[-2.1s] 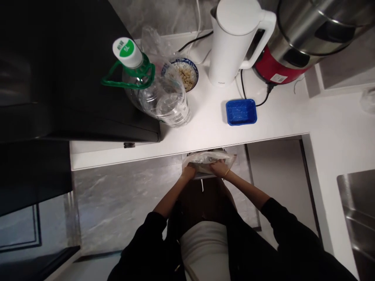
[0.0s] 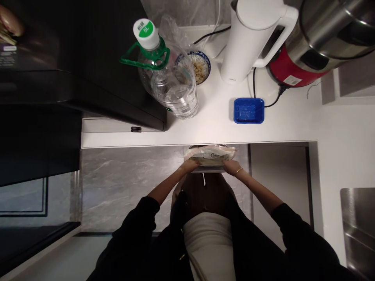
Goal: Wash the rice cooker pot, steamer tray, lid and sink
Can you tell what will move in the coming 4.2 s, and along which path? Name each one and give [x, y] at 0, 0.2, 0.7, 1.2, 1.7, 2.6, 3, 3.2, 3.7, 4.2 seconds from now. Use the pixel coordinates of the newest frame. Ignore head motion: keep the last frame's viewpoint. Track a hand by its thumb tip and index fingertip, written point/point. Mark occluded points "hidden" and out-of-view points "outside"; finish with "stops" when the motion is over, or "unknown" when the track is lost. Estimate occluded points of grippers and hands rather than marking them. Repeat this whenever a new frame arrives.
left hand: [196, 166]/[200, 166] [198, 165]/[202, 163] [189, 156]/[191, 151] [189, 153]/[193, 149] [192, 151]/[191, 149] [190, 155]/[191, 149] [188, 155]/[189, 153] [188, 154]/[189, 153] [191, 153]/[190, 147] [194, 154]/[194, 152]

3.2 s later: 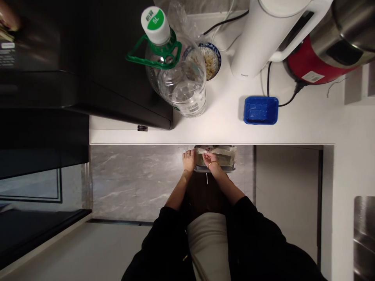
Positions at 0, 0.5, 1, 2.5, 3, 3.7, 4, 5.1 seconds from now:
blue plastic tray: [261, 110] [261, 110] [261, 110] [261, 110] [261, 110] [261, 110] [261, 110] [267, 125]
left hand: [194, 153]/[194, 152] [197, 152]/[196, 146] [200, 153]/[200, 151] [199, 156]/[202, 146] [205, 151]/[202, 147] [199, 153]/[198, 145] [195, 156]/[194, 154] [228, 158]/[229, 150]
right hand: [207, 153]/[209, 152] [205, 144]/[206, 142] [208, 154]/[208, 153] [223, 149]/[227, 148] [227, 148]/[228, 147] [235, 147]/[235, 148] [233, 145]/[234, 148] [277, 136]/[274, 136]

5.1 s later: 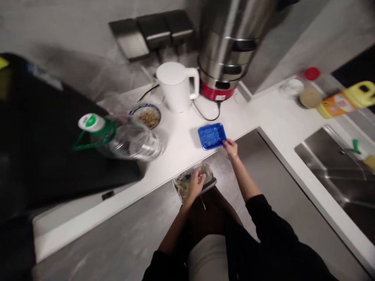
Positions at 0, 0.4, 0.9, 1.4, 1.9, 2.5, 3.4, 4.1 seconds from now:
blue plastic tray: [212, 136] [270, 173] [299, 159] [295, 154] [300, 151] [309, 157] [312, 168] [311, 167]
metal sink strainer basket: hidden [302, 164] [302, 164] [302, 164] [303, 164] [341, 161] [340, 171] [340, 172]
left hand: [202, 175]/[200, 167] [271, 172]/[262, 162] [318, 161]/[298, 153] [316, 152]/[295, 146] [316, 146]/[299, 141] [317, 150]/[307, 146] [324, 160]/[314, 158] [319, 159]/[311, 157]
right hand: [223, 139]/[222, 140] [294, 184]/[285, 181] unknown

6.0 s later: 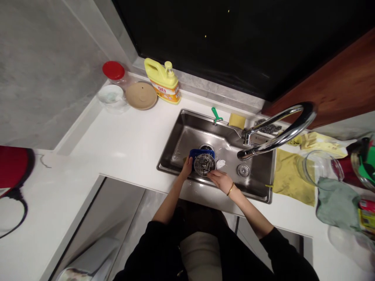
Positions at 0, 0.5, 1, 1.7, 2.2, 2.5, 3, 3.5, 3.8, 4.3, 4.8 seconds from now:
metal sink strainer basket: [204, 165] [211, 163] [211, 166] [205, 164] [209, 163] [224, 163] [229, 169] [235, 171] [228, 172] [216, 166] [216, 166]
crumpled white tissue: [221, 164] [221, 164] [221, 164] [221, 164] [221, 164] [223, 162] [226, 159] [228, 157] [230, 166] [214, 167] [214, 163]
right hand: [208, 178]/[205, 178] [217, 166]/[220, 171] [217, 165]/[221, 168] [209, 177]/[206, 178] [215, 175]/[211, 174] [225, 172]/[223, 172] [231, 177]/[230, 176] [237, 179]/[238, 179] [229, 178]/[229, 177] [217, 173]/[217, 173] [218, 172]/[217, 173]

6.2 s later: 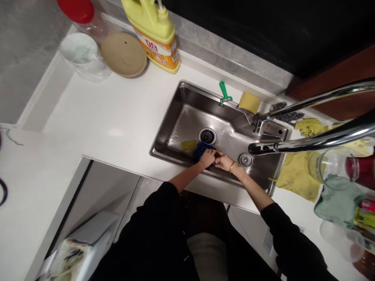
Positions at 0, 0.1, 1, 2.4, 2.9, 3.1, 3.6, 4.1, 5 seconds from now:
metal sink strainer basket: [216, 158] [217, 158] [216, 160] [222, 143] [209, 143] [201, 143] [196, 144] [202, 149] [209, 148]
left hand: [214, 157]/[215, 155] [214, 156]/[215, 154] [206, 153]/[201, 149] [209, 154]/[206, 153] [204, 142]/[206, 145] [197, 144]/[197, 144] [191, 147]/[190, 143] [201, 155]/[199, 148] [205, 149]/[205, 145]
right hand: [217, 166]/[216, 166] [217, 166]/[216, 166] [219, 165]/[219, 163] [220, 147]/[220, 149] [208, 150]/[210, 151] [207, 151]/[210, 142] [207, 154]/[205, 153] [206, 149]/[205, 147] [212, 151]/[212, 149]

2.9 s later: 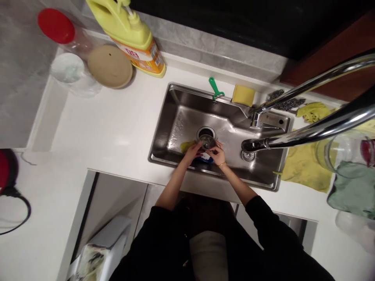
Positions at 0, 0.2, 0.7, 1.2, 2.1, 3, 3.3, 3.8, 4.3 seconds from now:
metal sink strainer basket: [207, 143] [198, 143] [194, 145] [201, 149] [207, 148] [209, 148] [204, 144] [199, 146] [201, 144]
left hand: [200, 142]/[203, 145] [194, 145]/[194, 145] [189, 149]/[188, 144] [200, 156]/[197, 148] [203, 149]/[203, 145] [203, 151]/[204, 147] [198, 145]/[197, 142] [193, 145]/[190, 146] [195, 144]/[192, 144]
right hand: [206, 150]/[209, 151] [206, 151]/[208, 141] [207, 153]/[205, 152] [205, 148]/[203, 146] [211, 150]/[211, 148] [209, 154]/[205, 152] [215, 161]/[208, 157] [215, 142]/[214, 141] [212, 153]/[209, 153]

